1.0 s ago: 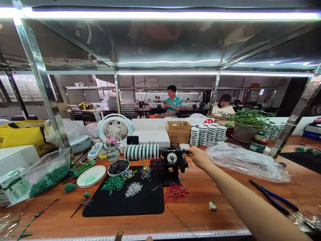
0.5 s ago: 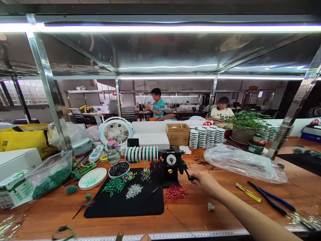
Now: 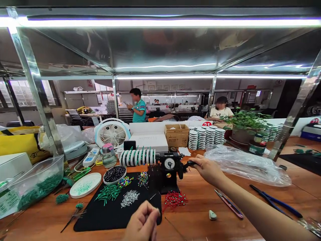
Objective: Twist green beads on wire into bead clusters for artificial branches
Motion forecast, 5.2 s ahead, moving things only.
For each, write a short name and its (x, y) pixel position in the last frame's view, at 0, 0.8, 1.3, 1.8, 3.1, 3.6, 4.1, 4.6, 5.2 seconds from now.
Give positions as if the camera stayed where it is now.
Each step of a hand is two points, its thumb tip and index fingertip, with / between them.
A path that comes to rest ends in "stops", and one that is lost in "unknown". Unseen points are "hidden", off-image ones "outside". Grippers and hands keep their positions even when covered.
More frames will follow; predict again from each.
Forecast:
stack of white spools with green thread: (138, 157) (137, 157) (137, 158) (136, 158) (135, 158) (136, 158) (142, 157) (143, 161) (143, 162)
black winding machine crank handle: (191, 163) (189, 157) stops
left hand: (158, 206)/(155, 218) (156, 156)/(157, 162) (156, 165)/(159, 170) (145, 166)/(156, 164) (149, 164)/(155, 167) (147, 163)/(154, 163) (154, 148)/(155, 150) (153, 153)/(154, 153) (153, 154)/(155, 154)
right hand: (192, 163)/(188, 162) (158, 152)/(153, 148) (152, 147)/(156, 155) (153, 149)/(155, 153) (149, 144)/(148, 144) (147, 143)/(148, 143) (155, 156)/(154, 158) (145, 186)/(143, 189) (133, 184)/(132, 183)

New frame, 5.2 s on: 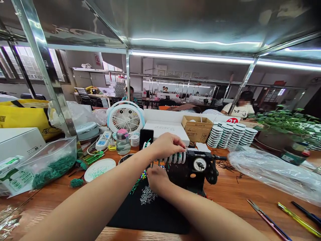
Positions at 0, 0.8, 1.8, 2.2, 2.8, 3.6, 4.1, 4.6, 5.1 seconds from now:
stack of white spools with green thread: (170, 157) (170, 155) (170, 153) (166, 153) (167, 153) (165, 153) (166, 150) (167, 149) (168, 149)
left hand: (185, 150)/(186, 150) (185, 149)/(186, 149) (183, 153)/(186, 147) (178, 147)/(182, 139) (178, 147)/(183, 139) (183, 134)/(182, 131) (151, 144)/(147, 148) (149, 146)/(143, 139) (150, 143)/(142, 138)
right hand: (151, 177)/(150, 176) (171, 180)/(168, 183) (186, 151)/(186, 154) (184, 148)/(185, 150) (186, 150)/(185, 152) (192, 144)/(192, 138) (218, 150)/(223, 159) (223, 149)/(226, 158) (226, 150)/(232, 160)

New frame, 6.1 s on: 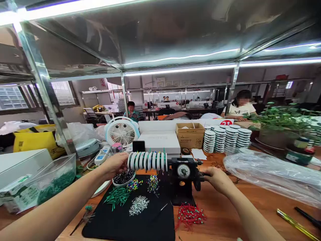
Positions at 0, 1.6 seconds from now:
black winding machine crank handle: (205, 176) (196, 174)
single white spool: (130, 161) (121, 140)
left hand: (135, 156)/(132, 160) (127, 142)/(124, 131)
right hand: (203, 178)/(199, 177) (195, 177)/(192, 177)

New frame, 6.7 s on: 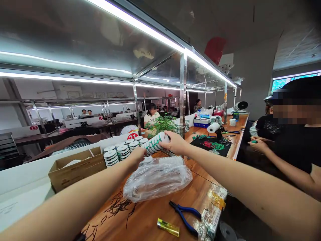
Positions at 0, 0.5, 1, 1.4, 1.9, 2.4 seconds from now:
stack of white spools with green thread: (154, 143) (160, 149) (156, 148) (151, 153) (149, 153) (147, 153)
right hand: (161, 143)/(163, 135) (165, 148)/(167, 143) (160, 146)/(161, 141) (151, 146)/(154, 142) (147, 144)/(150, 143) (144, 148)/(149, 141)

